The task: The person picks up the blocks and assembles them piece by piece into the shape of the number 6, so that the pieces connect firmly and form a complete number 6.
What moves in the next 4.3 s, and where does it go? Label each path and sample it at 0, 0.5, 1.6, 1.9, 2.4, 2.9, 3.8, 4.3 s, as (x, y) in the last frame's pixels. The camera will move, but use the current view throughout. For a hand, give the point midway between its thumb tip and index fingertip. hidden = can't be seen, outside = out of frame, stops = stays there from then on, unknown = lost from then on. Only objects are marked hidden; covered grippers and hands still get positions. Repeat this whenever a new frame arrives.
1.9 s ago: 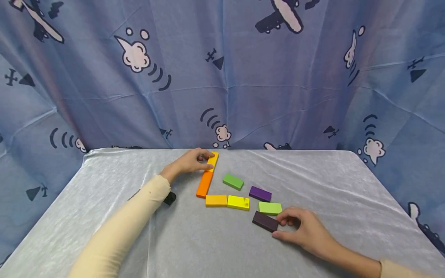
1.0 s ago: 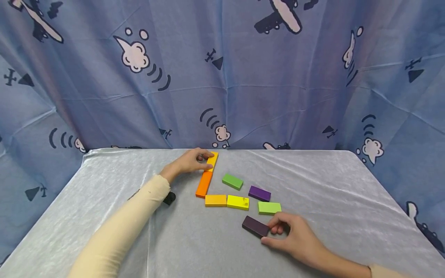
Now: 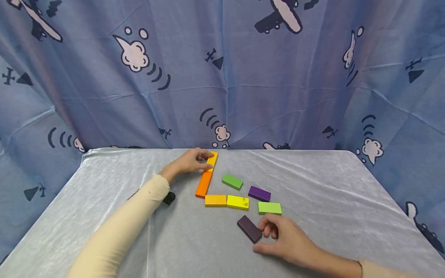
right hand: (263, 238) (260, 228) (257, 227) (258, 228) (259, 231) (259, 230) (256, 226) (253, 225)

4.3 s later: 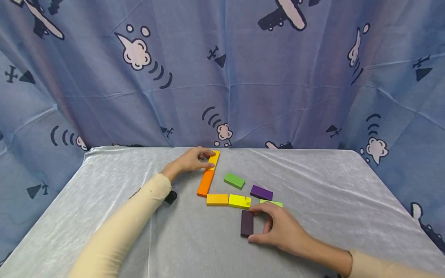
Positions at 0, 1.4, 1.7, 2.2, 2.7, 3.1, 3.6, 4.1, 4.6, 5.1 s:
right hand: (255, 225) (255, 224) (256, 223) (257, 221) (274, 204) (284, 201) (284, 204) (281, 208) (282, 208) (285, 210)

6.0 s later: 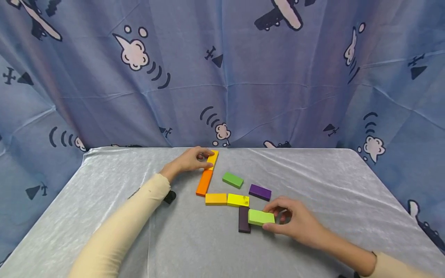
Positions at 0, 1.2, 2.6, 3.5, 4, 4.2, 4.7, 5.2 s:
light green block: (261, 218) (234, 229) (226, 233) stops
right hand: (270, 219) (243, 230) (233, 235) stops

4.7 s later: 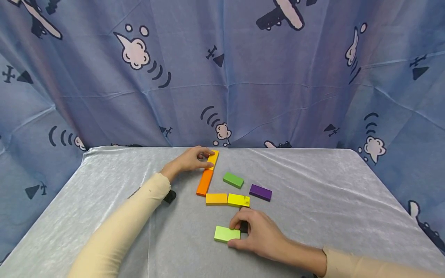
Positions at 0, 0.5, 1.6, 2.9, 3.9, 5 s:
right hand: (236, 237) (236, 236) (266, 207) (272, 192) (264, 191) (268, 191)

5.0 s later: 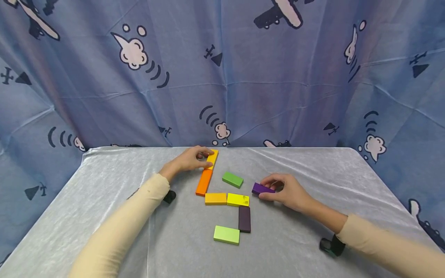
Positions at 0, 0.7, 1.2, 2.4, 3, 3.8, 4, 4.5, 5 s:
violet block: (264, 191) (260, 196) (251, 200) (224, 206) (212, 212) (202, 217) (201, 218) stops
right hand: (267, 191) (263, 197) (255, 201) (227, 207) (216, 212) (206, 218) (205, 220) stops

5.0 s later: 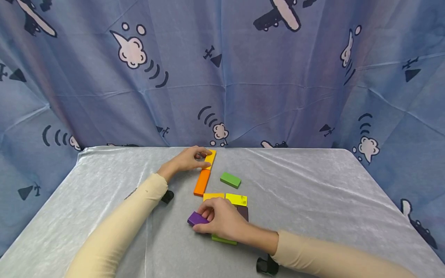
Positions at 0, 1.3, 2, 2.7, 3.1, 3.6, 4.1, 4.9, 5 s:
right hand: (203, 222) (204, 223) (218, 210) (243, 190) (247, 181) (243, 179) (238, 179) stops

